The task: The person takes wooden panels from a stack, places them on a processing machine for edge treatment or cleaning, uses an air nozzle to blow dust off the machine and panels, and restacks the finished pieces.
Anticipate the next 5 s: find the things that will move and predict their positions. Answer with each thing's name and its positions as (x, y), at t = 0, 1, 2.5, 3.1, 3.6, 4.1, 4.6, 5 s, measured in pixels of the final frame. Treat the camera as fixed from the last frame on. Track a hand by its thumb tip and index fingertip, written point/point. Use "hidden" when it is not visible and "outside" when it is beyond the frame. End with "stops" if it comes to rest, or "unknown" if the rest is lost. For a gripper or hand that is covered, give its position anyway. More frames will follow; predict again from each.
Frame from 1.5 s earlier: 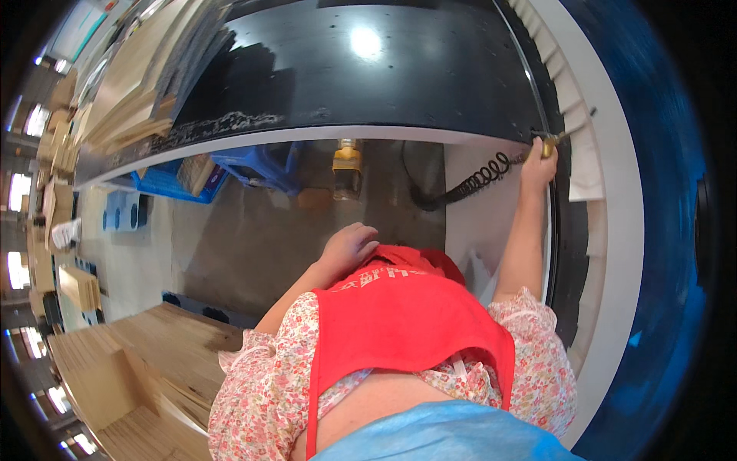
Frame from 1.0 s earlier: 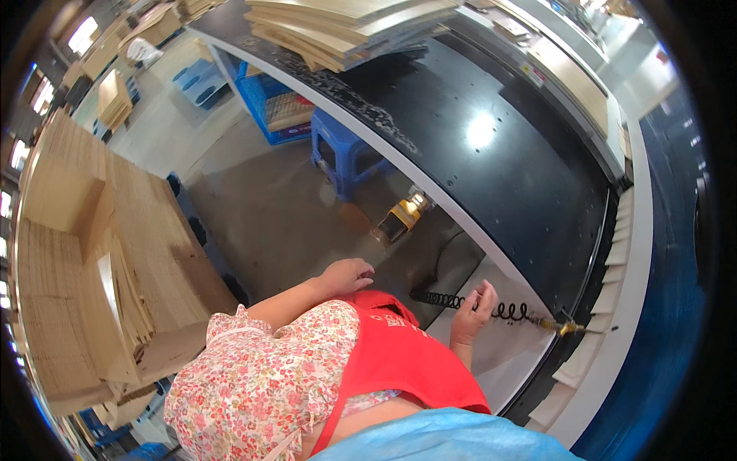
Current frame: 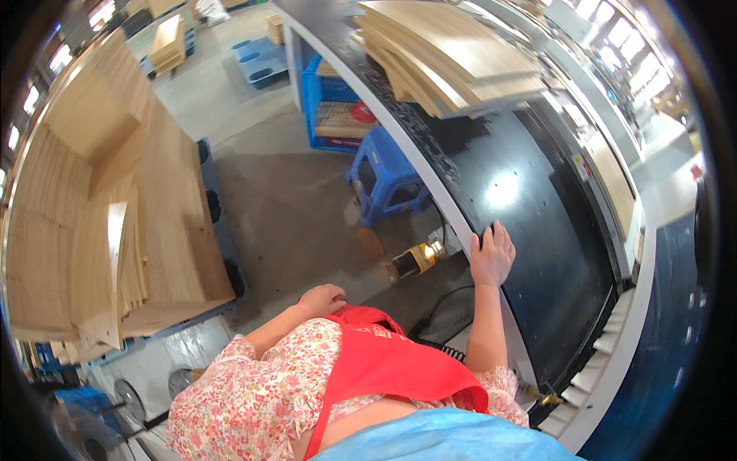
light wooden panel: (101, 271) (101, 271) (130, 186) (134, 63) (109, 50) (107, 44) (105, 52) (101, 54)
left hand: (345, 304)/(344, 297) (243, 255)/(242, 254) (150, 262)/(150, 247) (81, 130)/(85, 119) (92, 76)/(85, 82) (121, 52)/(108, 52) (113, 57)/(103, 59) (105, 61)/(92, 63)
right hand: (479, 239)/(490, 232) (385, 243)/(383, 236) (199, 128)/(196, 127) (200, 26)/(186, 39) (144, 27)/(137, 33) (139, 32)/(136, 41) (136, 22)/(130, 29) (130, 28)/(127, 34)

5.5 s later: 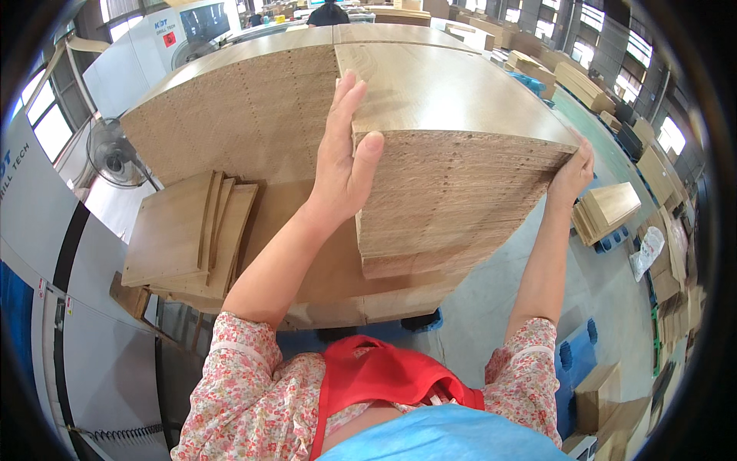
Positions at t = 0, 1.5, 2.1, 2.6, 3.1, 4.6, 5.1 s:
light wooden panel: (443, 90) (423, 94) hidden hidden hidden hidden hidden
left hand: (380, 135)/(365, 86) (409, 155)/(375, 102) (141, 352)/(137, 349) (96, 409)/(93, 411) unknown
right hand: (587, 145)/(574, 132) (581, 146)/(574, 139) (210, 296)/(211, 290) (186, 326)/(190, 323) (106, 369)/(108, 368) (99, 445)/(102, 460) unknown

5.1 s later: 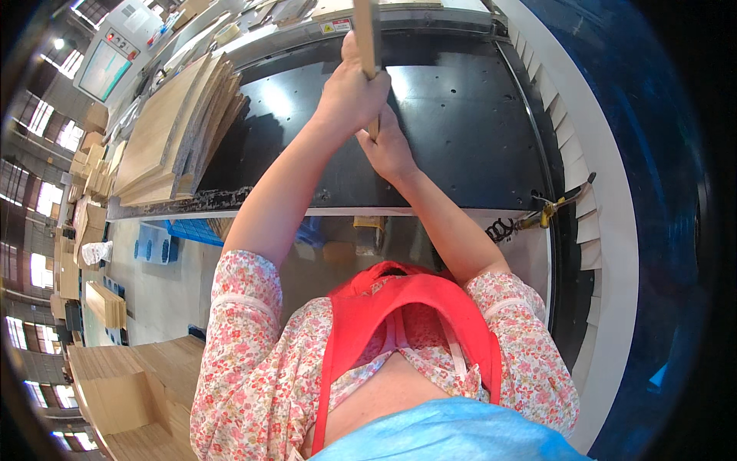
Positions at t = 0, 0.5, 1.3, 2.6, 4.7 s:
light wooden panel: (366, 48) (362, 59) (385, 74) (173, 402) (210, 446)
left hand: (382, 74)/(353, 39) (372, 74)/(351, 52) (365, 141)/(415, 134) (190, 389)/(187, 374) (338, 363)/(343, 361)
right hand: (360, 130)/(378, 100) (424, 150)/(371, 161) (424, 11)/outside (192, 125)/(187, 114) unknown

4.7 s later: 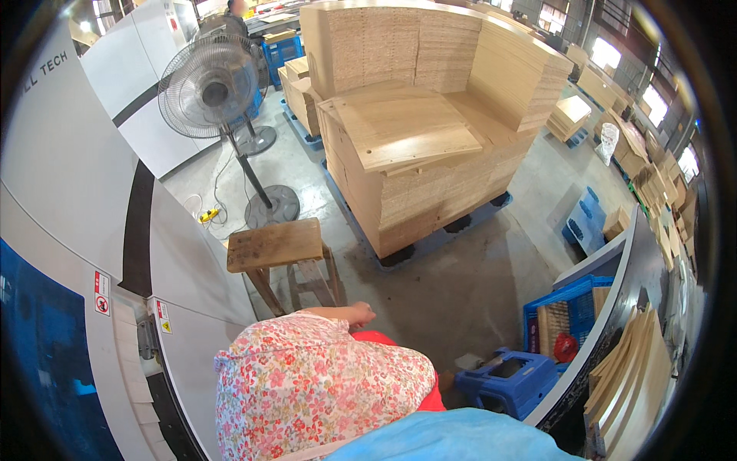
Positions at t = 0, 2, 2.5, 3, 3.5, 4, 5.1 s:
light wooden panel: (645, 386) (645, 386) (645, 386) (645, 386) (645, 386) (645, 386) (604, 439)
left hand: (373, 315)/(369, 319) (362, 318)/(356, 323) (385, 317)/(382, 321) (413, 319)/(410, 321) (403, 314)/(401, 317) (415, 321)/(411, 324) (546, 357)/(550, 369)

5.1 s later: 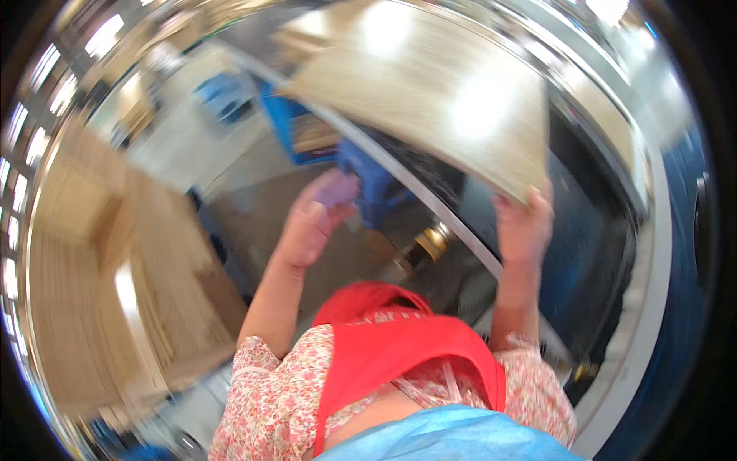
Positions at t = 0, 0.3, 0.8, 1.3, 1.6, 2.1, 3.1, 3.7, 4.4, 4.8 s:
light wooden panel: (438, 98) (474, 146) (547, 199) (584, 238) (602, 237) (628, 232) (611, 233) (620, 226) (631, 232) (624, 237)
left hand: (315, 201)/(339, 176) (377, 135)/(393, 123) (491, 199)/(491, 189) (490, 238)/(504, 211) (528, 231)/(537, 217) (582, 242)/(585, 234) (599, 236)/(599, 226) (594, 244)/(595, 227) (589, 242)/(595, 218) (515, 268)/(527, 246)
right hand: (537, 190)/(533, 163) (528, 268)/(528, 235) (514, 258)/(528, 247) (541, 270)/(559, 265) (561, 271)/(576, 267) (598, 277)/(606, 281) (609, 266)/(614, 275) (600, 270)/(609, 278) (600, 264)/(608, 269) (602, 264)/(610, 269)

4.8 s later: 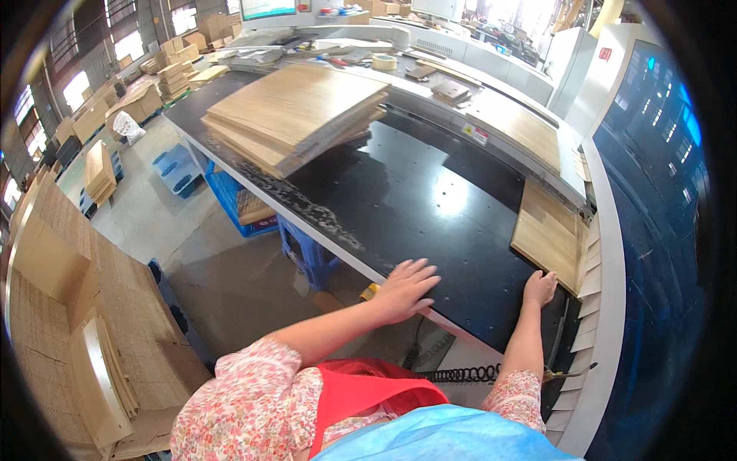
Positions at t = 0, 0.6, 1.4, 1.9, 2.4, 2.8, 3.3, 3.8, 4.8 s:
left hand: (426, 301)/(434, 277) (252, 397)/(248, 396) (117, 367)/(106, 364) (109, 376)/(97, 376) (108, 377)/(97, 377) (107, 378)/(98, 378) (108, 380)/(99, 378) (104, 397)/(95, 392) (202, 181)/(201, 169)
right hand: (540, 271)/(553, 272) (370, 242)/(386, 228) (357, 223)/(373, 203) (358, 223)/(372, 204) (355, 224)/(373, 210) (354, 225)/(372, 210) (361, 227)/(376, 210) (351, 233)/(358, 221) (390, 246)/(406, 243)

